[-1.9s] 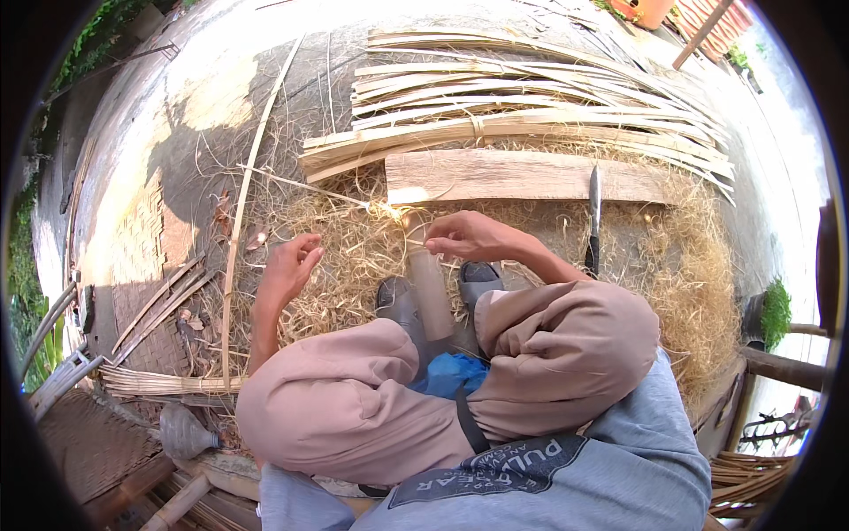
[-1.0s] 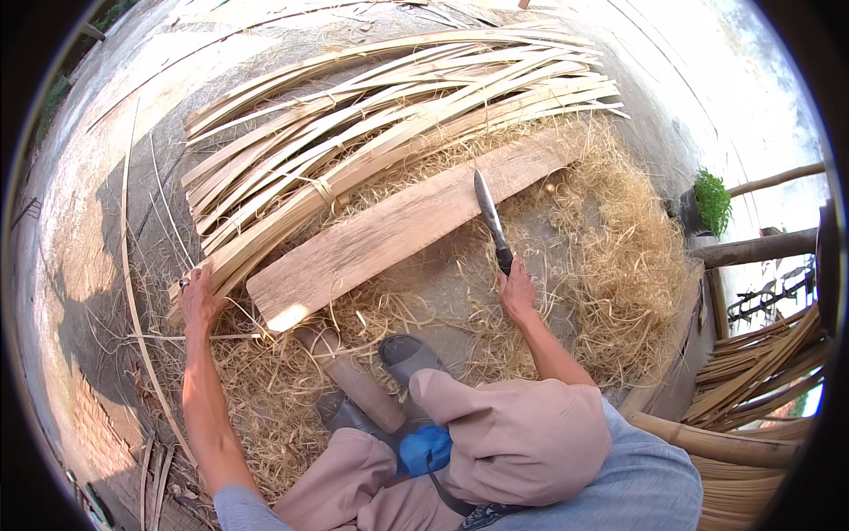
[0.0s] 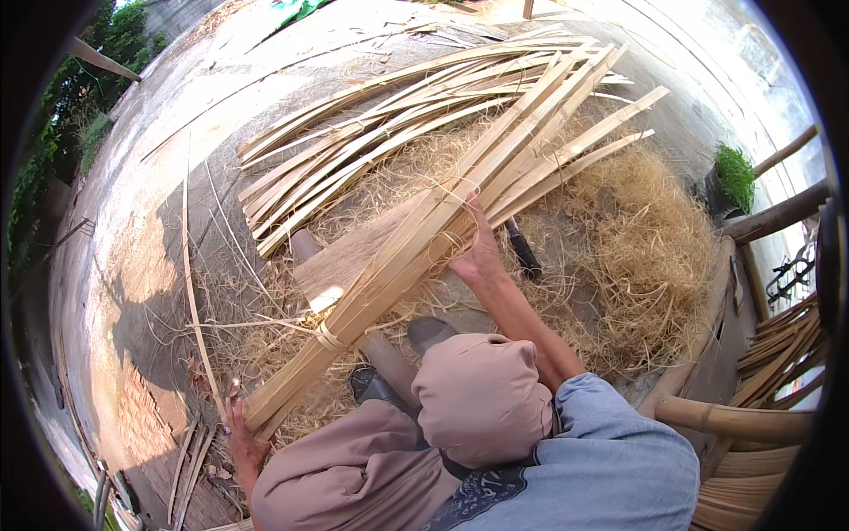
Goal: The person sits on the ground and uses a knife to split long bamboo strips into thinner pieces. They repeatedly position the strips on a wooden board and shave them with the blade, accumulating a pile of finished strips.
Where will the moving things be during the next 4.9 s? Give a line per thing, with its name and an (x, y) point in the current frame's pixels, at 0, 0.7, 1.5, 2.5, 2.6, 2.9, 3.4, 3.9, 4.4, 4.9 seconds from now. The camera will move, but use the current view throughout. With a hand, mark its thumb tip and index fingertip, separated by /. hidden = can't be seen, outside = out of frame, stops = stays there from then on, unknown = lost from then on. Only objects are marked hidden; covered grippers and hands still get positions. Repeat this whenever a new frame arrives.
bundle of bamboo strips: (424, 236) (426, 237) (407, 204) (413, 208) (415, 209) (409, 202) (400, 219) (421, 216) (429, 222) (431, 217)
bamboo tie band: (328, 339) (305, 342) (380, 242) (386, 251) (388, 251) (385, 238) (377, 266) (403, 278) (402, 292) (404, 286)
left hand: (265, 440)/(234, 399) (264, 419)/(231, 389) (312, 389)/(291, 354) (331, 365)/(305, 346) (329, 365)/(310, 350) (309, 357)/(315, 360) (291, 315)/(284, 309) (400, 260)/(399, 260) (402, 269)/(389, 278) (408, 272)/(401, 266)
right hand: (474, 193)/(449, 190) (473, 202)/(455, 208) (423, 238)/(427, 238) (402, 246)/(409, 252) (403, 241)/(409, 249) (439, 185)/(437, 196) (387, 196)/(395, 196) (413, 205)/(417, 202) (421, 213)/(425, 209) (427, 216)/(429, 209)

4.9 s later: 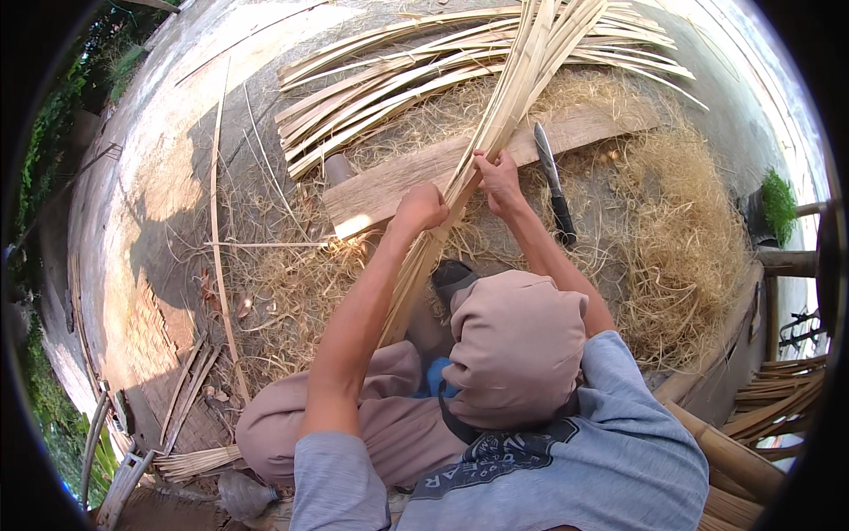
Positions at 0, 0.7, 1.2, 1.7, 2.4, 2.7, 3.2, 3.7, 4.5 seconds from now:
bundle of bamboo strips: (478, 159) (479, 151) (475, 155) (463, 163) (454, 180) (449, 186) stops
bamboo tie band: (439, 223) (434, 230) (427, 236) (416, 241) (394, 230) (393, 231) (387, 236) (388, 242) (398, 231)
left hand: (444, 211)/(438, 204) (430, 215)/(424, 215) (423, 219)/(417, 221) (409, 210)/(404, 190) (363, 366)/(342, 330) (364, 362)/(339, 327) (365, 369)/(339, 333) (356, 393)/(324, 358) (346, 397)/(315, 359)
right hand: (473, 157)/(476, 151) (473, 162)/(476, 154) (468, 167)/(470, 160) (456, 179)/(465, 175) (384, 212)/(393, 231) (446, 239)/(444, 231) (416, 207)/(403, 211) (420, 255)/(424, 223) (408, 246)/(417, 242)

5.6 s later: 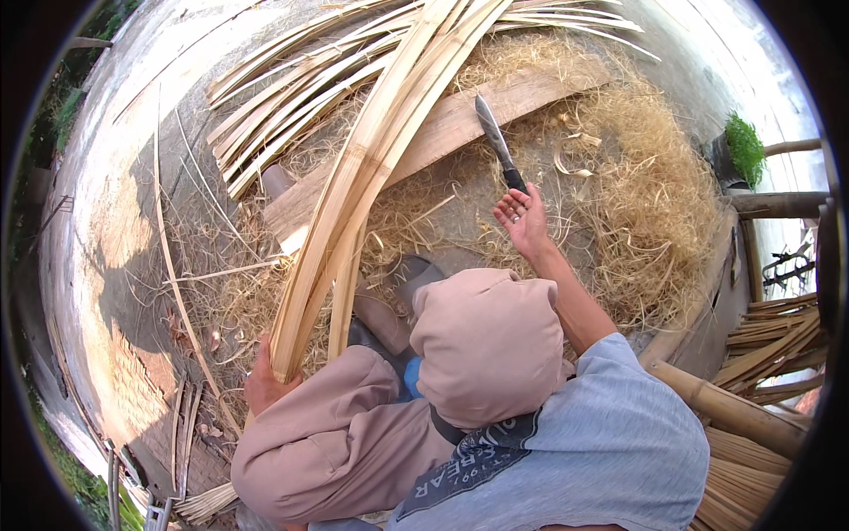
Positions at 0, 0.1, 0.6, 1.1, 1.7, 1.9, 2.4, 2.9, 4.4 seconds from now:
bundle of bamboo strips: (365, 162) (364, 169) (371, 169) (375, 171) (390, 161) (408, 164) (442, 178) (433, 165) (332, 123)
long bamboo strip: hidden hidden (368, 79) (320, 101) (320, 101) (320, 101) (320, 101) (285, 88) hidden
left hand: (299, 375)/(264, 331) (306, 378)/(272, 337) (312, 378)/(275, 338) (291, 361)/(265, 344) (282, 328)/(247, 291) (294, 323)/(269, 269) (297, 264)/(280, 256) (256, 261)/(237, 246) (255, 229)/(245, 169)
right hand: (533, 181)/(509, 191) (475, 169)/(446, 188) (383, 158)/(349, 173) (361, 159)/(338, 167) (401, 121)/(391, 119) (425, 123)/(417, 128) (451, 143)/(438, 148) (435, 138)/(424, 147) (373, 67)/(363, 78)

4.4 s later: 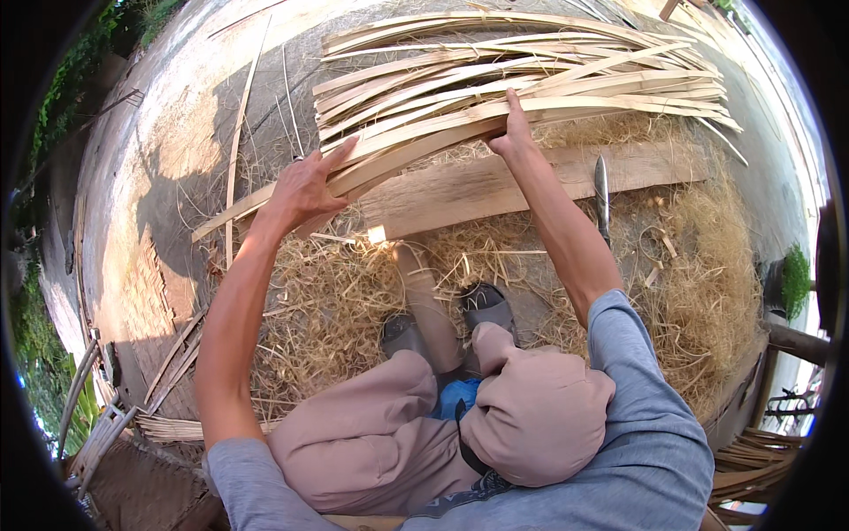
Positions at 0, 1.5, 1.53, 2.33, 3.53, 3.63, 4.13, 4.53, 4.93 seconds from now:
bundle of bamboo strips: (458, 127) (473, 139) stops
black-handled knife: (602, 206) (602, 206) (602, 206) (609, 225) hidden hidden hidden hidden hidden
wooden board: (511, 185) (536, 202) stops
left hand: (344, 204)/(355, 139) (376, 298)/(374, 322) (368, 293)/(370, 318) (197, 310)/(218, 315) (299, 292)/(306, 283) (302, 287)/(307, 278) (326, 280)/(331, 268) (333, 297)/(337, 282) (335, 309)/(339, 293)
right hand: (510, 88)/(494, 93) (513, 217)/(507, 219) (511, 216)/(507, 220) (591, 253)/(607, 246) (651, 425)/(650, 422) (633, 424)/(631, 431) (616, 460)/(614, 462) (645, 246)/(638, 222) (637, 149)/(634, 141)

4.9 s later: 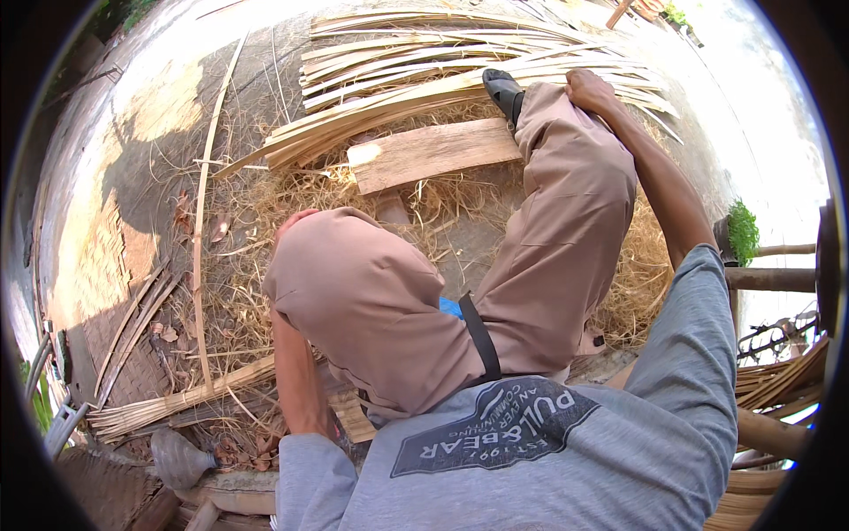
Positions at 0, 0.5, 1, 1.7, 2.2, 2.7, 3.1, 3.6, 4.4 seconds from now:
black-handled knife: hidden hidden (566, 148) (566, 148) (566, 148) (555, 160) (546, 186) (525, 165) (613, 254)
left hand: (309, 224)/(312, 214) (274, 254)/(264, 243) (278, 396)/(285, 388) (314, 323)/(310, 370) (281, 346)/(286, 370) (241, 188)/(248, 187) (281, 188)/(270, 171) (278, 174)/(267, 183) (375, 195)/(355, 209)
right hand: (566, 89)/(564, 86) (561, 63)/(573, 75) (488, 65)/(490, 67) (427, 99)/(427, 104) (431, 115)/(430, 118) (527, 172)/(537, 163) (542, 201)/(559, 194) (538, 164)/(534, 166) (609, 262)/(618, 244)

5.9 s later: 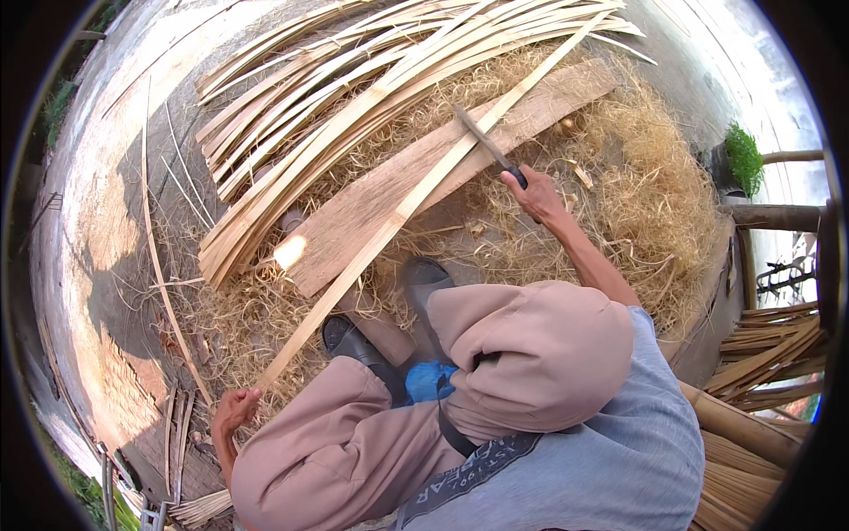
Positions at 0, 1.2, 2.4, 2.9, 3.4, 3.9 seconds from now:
black-handled knife: (494, 150) (513, 148) (582, 111) (431, 201) (483, 180) (489, 158)
long bamboo strip: (431, 183) (433, 183) (450, 215) (470, 160) (450, 170) (438, 167)
left hand: (256, 388)/(253, 406) (241, 415)/(241, 428) (234, 455)/(236, 468) (338, 310)/(330, 294) (321, 321)/(322, 305) (291, 361)/(290, 348)
right hand: (506, 179)/(521, 187) (519, 172)/(534, 182) (568, 131)/(579, 146) (450, 240)/(466, 239) (506, 211)/(519, 212) (508, 191)/(523, 192)

